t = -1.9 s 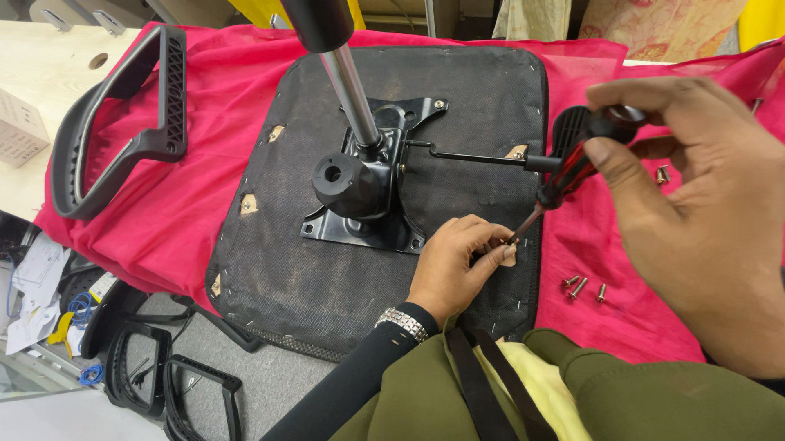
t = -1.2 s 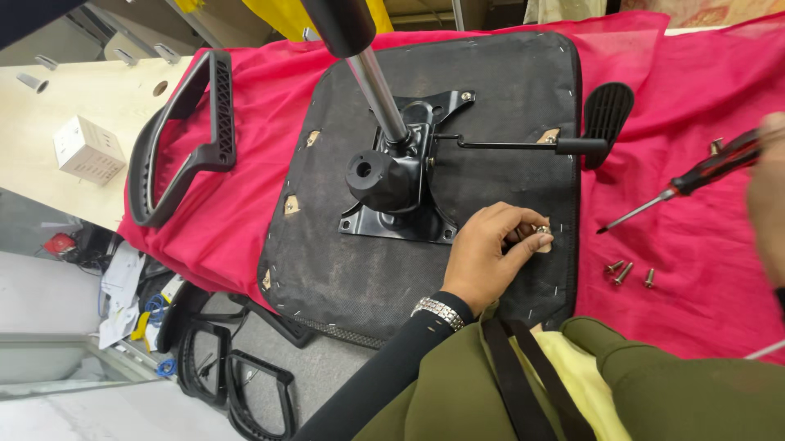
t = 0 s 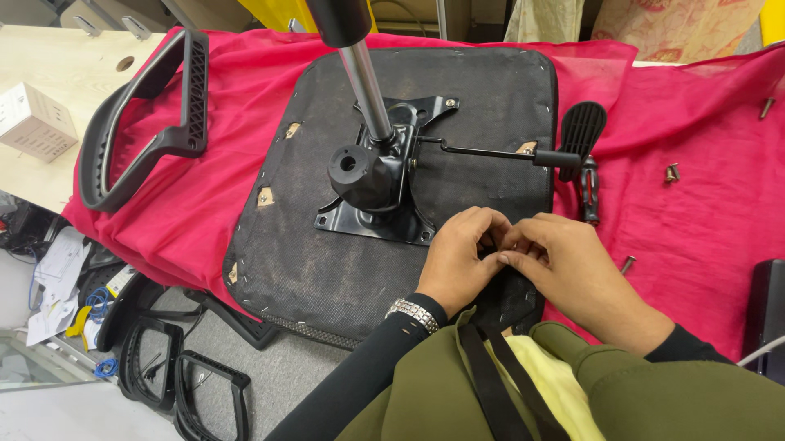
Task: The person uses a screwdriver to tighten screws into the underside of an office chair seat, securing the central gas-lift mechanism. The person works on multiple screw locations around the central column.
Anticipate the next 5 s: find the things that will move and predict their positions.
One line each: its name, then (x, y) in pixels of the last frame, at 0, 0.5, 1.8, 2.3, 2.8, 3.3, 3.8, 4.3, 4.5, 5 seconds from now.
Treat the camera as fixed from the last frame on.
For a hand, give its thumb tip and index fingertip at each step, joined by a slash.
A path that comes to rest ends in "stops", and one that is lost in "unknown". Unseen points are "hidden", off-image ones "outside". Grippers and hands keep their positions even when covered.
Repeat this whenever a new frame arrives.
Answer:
left hand: (510, 254)/(505, 233) (518, 250)/(503, 236) (513, 251)/(504, 232) (515, 249)/(501, 232) (508, 248)/(504, 227) (507, 246)/(505, 223) stops
right hand: (505, 260)/(509, 247) (517, 234)/(515, 231) (509, 241)/(516, 231) (518, 239)/(511, 229) (509, 239)/(509, 227) (506, 240)/(515, 233) (513, 234)/(505, 221) (511, 231)/(520, 228) (510, 240)/(517, 224) (520, 237)/(514, 230)

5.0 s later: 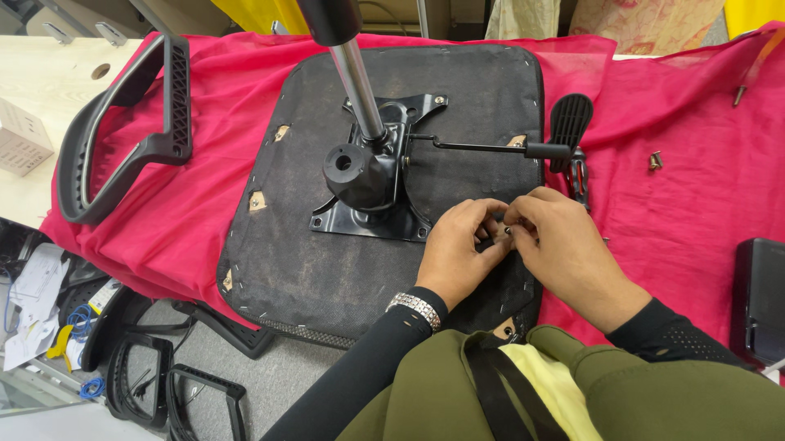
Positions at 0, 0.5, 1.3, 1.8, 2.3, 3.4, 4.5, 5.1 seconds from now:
red and black screwdriver: (579, 186) (579, 186) (579, 186) (575, 197) (568, 200) (575, 239) (494, 283) (501, 263)
silver screw: (508, 229) (588, 204) hidden hidden hidden hidden (620, 249) (620, 249)
left hand: (511, 240)/(507, 213) (517, 244)/(507, 211) (516, 244)/(506, 211) (515, 243)/(507, 212) (514, 242)/(506, 213) (499, 221)/(494, 208) (504, 234)/(477, 189) (482, 216)/(484, 187)
right hand: (518, 228)/(512, 222) (595, 210)/(595, 200) (585, 207)/(597, 199) (566, 190)/(589, 183) (555, 191)/(582, 183) (569, 207)/(585, 179) (739, 315)/(756, 313) (500, 226)/(521, 203)

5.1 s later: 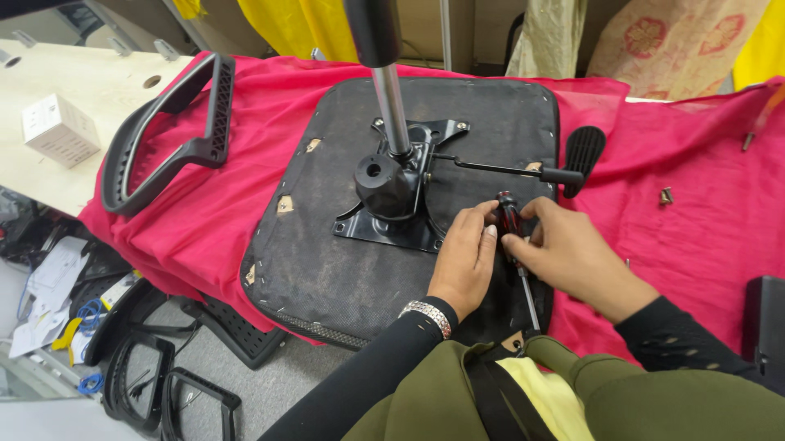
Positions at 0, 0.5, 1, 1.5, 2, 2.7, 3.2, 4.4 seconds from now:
red and black screwdriver: (515, 245) (599, 167) (622, 157) (571, 170) (536, 178) (534, 180) (502, 213) (564, 105)
left hand: (493, 226)/(496, 200) (481, 216)/(480, 175) (488, 218)/(488, 159) (435, 251)/(409, 244) (446, 213)/(352, 194) (433, 221)/(358, 187) stops
right hand: (508, 238)/(529, 219) (587, 167)/(596, 150) (594, 142)/(613, 138) (548, 170)/(562, 160) (529, 188)/(536, 175) (527, 184)/(535, 166) (493, 218)/(504, 208) (551, 103)/(583, 36)

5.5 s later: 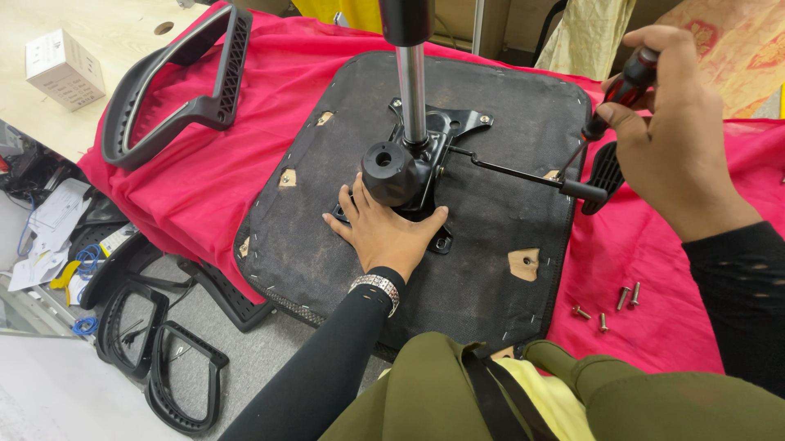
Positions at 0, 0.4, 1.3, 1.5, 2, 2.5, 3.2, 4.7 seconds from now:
red and black screwdriver: (607, 113) (619, 100) (617, 105) (619, 102) (614, 105) (606, 113) (589, 119) (597, 119)
right hand: (606, 102)/(637, 44) (622, 93)/(663, 38) (614, 94)/(655, 49) (621, 96)/(659, 50) (622, 102)/(656, 68) (602, 105)/(633, 69) (617, 104)/(596, 66) (634, 47)/(624, 67)

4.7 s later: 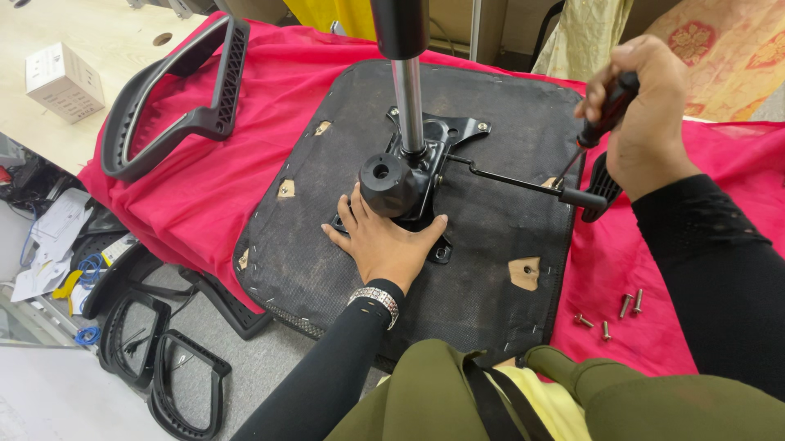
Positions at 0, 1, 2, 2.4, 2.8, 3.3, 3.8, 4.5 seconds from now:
red and black screwdriver: (596, 126) (585, 119) (591, 120) (586, 120) (589, 119) (585, 115) (589, 109) (582, 113)
left hand: (444, 223)/(369, 185) (443, 223)/(368, 183) (474, 249)/(457, 212) (518, 206)/(520, 156) (529, 198)/(531, 154) (589, 101)/(586, 87) (600, 96)/(601, 78) (597, 97)/(593, 84)
right hand: (632, 54)/(622, 74) (623, 31)/(605, 54) (607, 60)/(617, 35) (596, 66)/(614, 39) (591, 65)/(618, 42) (593, 73)/(618, 45) (601, 72)/(617, 39) (596, 74)/(610, 41)

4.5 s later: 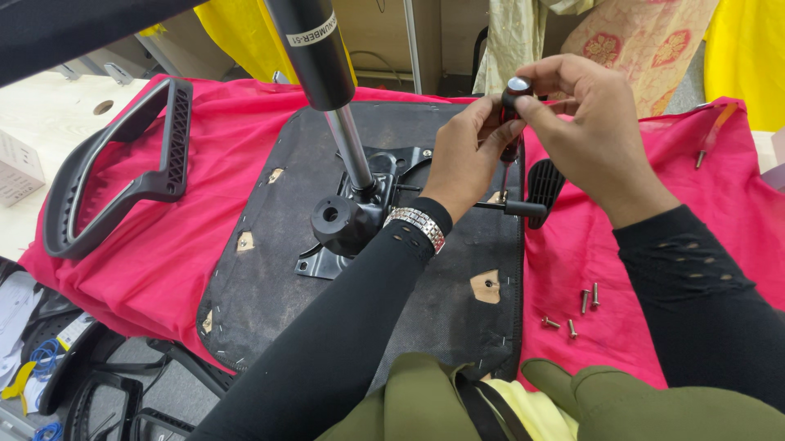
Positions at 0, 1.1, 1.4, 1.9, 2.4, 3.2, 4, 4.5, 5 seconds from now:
left hand: (522, 123)/(518, 111) (515, 158)/(509, 124) (497, 204)/(496, 186) (475, 241)/(469, 192) (471, 240)/(468, 192) stops
right hand: (513, 104)/(520, 75) (526, 96)/(544, 71) (526, 104)/(538, 78) (517, 101)/(529, 80) (529, 102)/(541, 73) (521, 104)/(536, 81) (519, 100)/(529, 77) (531, 97)/(534, 72) (527, 95)/(528, 75)

